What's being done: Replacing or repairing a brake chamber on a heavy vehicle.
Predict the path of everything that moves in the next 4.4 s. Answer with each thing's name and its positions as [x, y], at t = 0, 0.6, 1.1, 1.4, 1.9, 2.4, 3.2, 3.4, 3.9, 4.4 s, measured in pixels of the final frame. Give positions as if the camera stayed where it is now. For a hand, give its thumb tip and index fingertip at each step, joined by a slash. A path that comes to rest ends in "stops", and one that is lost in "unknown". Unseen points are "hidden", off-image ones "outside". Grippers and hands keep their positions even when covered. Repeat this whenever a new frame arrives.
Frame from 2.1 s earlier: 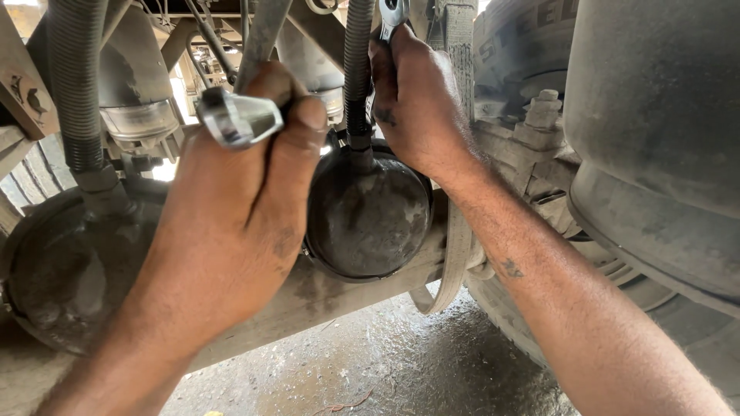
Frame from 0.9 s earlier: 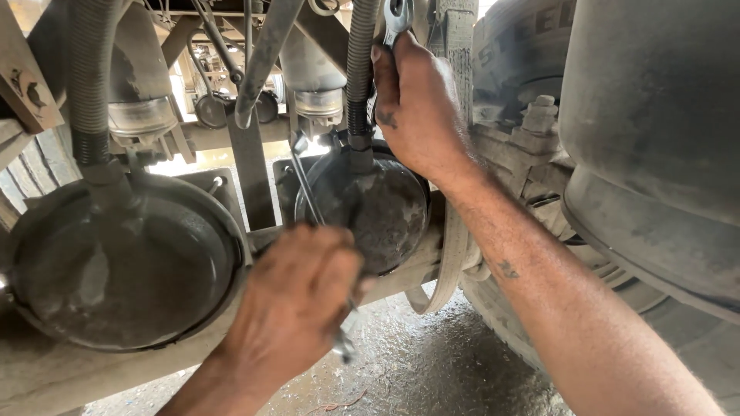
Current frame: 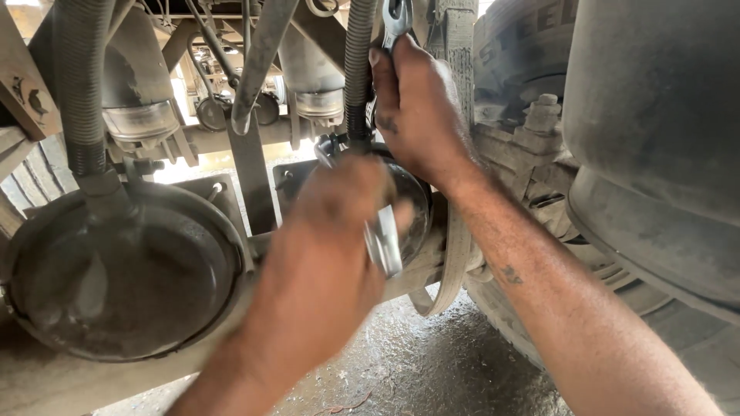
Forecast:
long chrome ring spanner: [370, 220] [345, 235] [315, 249] [295, 81] [351, 241] [311, 270] [349, 42] [373, 83] [363, 123] [351, 236]
left hand: [392, 217]/[387, 204] [361, 277]/[361, 276] [357, 222]/[339, 218] [347, 96]/[339, 135] [390, 305]/[378, 284] [355, 251]/[336, 262] [379, 77]/[355, 154] [390, 130]/[336, 190] [374, 153]/[362, 184] [375, 295]/[362, 294]
right hand: [374, 54]/[379, 70] [370, 55]/[377, 71] [376, 62]/[376, 69] [392, 66]/[386, 74] [377, 67]/[376, 76] [377, 67]/[374, 78] [377, 102]/[383, 48] [353, 98]/[361, 75] [368, 81]/[367, 74] [377, 66]/[371, 77]

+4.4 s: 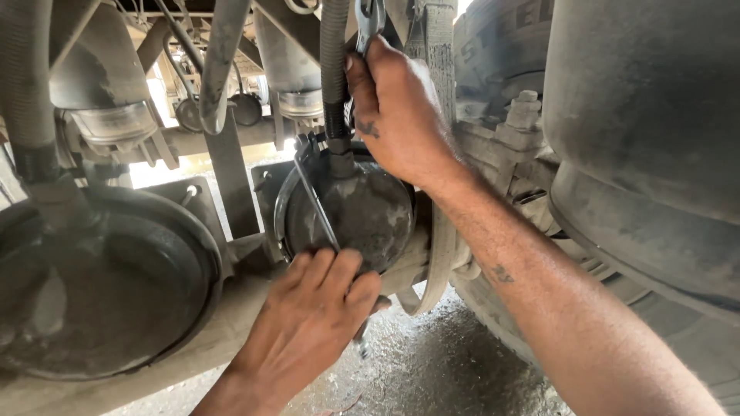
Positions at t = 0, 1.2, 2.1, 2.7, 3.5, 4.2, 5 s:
long chrome ring spanner: [332, 240] [337, 237] [281, 269] [348, 223] [264, 229] [331, 231] [274, 213]
open-ended steel spanner: [367, 35] [371, 39] [365, 48] [367, 51] [370, 53] [365, 47] [367, 54]
left hand: [359, 299]/[345, 298] [371, 306]/[369, 285] [335, 232]/[319, 251] [357, 219]/[362, 197] [309, 193]/[303, 221] [380, 287]/[368, 275] [322, 193]/[318, 204]
right hand: [347, 70]/[343, 81] [352, 70]/[357, 89] [347, 78]/[351, 98] [346, 80]/[352, 102] [350, 85]/[356, 101] [341, 77]/[347, 93] [349, 89]/[353, 102]

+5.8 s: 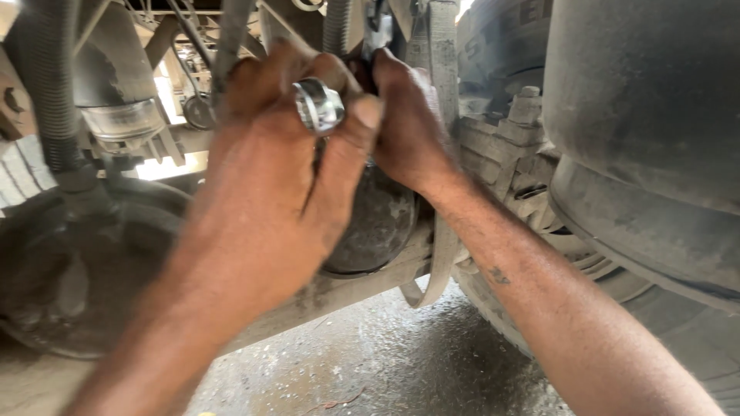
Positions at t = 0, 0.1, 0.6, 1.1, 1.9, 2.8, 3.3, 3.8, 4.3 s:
long chrome ring spanner: [319, 107] [316, 111] [355, 231] [340, 233] [338, 228] [332, 225] [337, 223] [322, 236] [255, 114]
open-ended steel spanner: [377, 44] [379, 39] [382, 46] [387, 52] [380, 56] outside hidden hidden hidden
left hand: [380, 117]/[359, 155] [360, 103]/[367, 123] [431, 239]/[399, 254] [411, 299]/[378, 294] [410, 298]/[381, 290] [405, 298]/[375, 301] [404, 284]/[370, 275] [391, 288]/[350, 288] [318, 94]/[329, 138]
right hand: [345, 92]/[356, 88] [342, 98]/[358, 80] [360, 56]/[356, 81] [362, 55]/[389, 96] [355, 65]/[359, 94] outside outside/[338, 10] outside outside

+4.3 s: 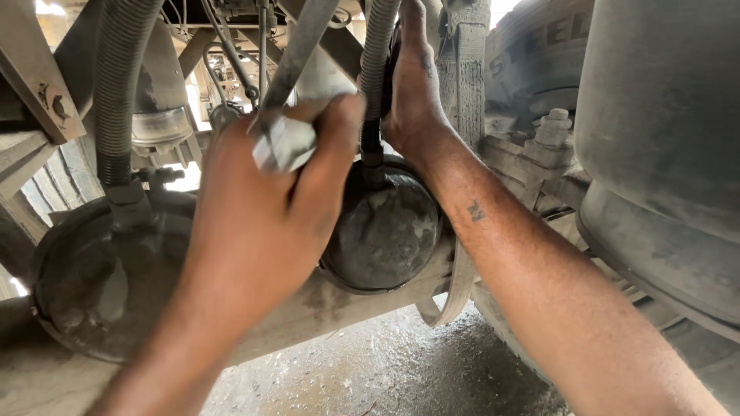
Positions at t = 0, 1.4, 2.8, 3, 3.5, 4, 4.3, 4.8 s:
long chrome ring spanner: [287, 144] [358, 247] [399, 215] [365, 241] [338, 232] [297, 172] [358, 109] [400, 198]
left hand: [349, 127]/[356, 169] [399, 304]/[383, 298] [445, 205]/[429, 191] [383, 306]/[397, 310] [395, 280]/[371, 295] [359, 147]/[358, 194] [401, 122]/[392, 181] [419, 182]/[413, 171]
right hand: [414, 8]/[381, 16] outside/[375, 38] outside/[372, 47] outside/[372, 42] outside/[374, 42] outside/[371, 43] outside/[363, 35] outside/[370, 39]

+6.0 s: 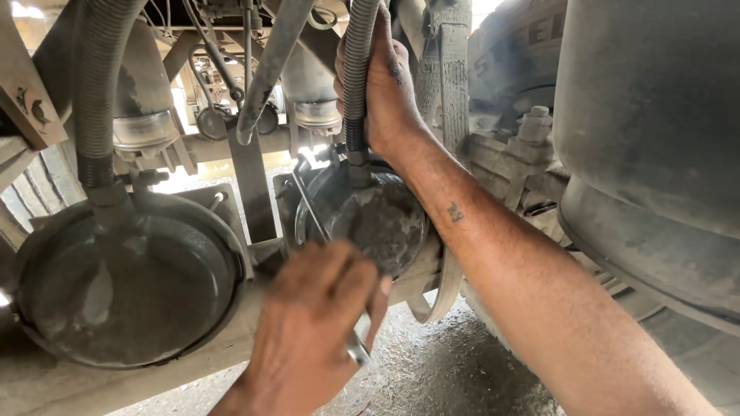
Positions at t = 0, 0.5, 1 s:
long chrome ring spanner: [327, 248] [309, 127] [370, 225]
left hand: [354, 317]/[366, 298] [356, 130]/[354, 155] [401, 201]/[394, 190]

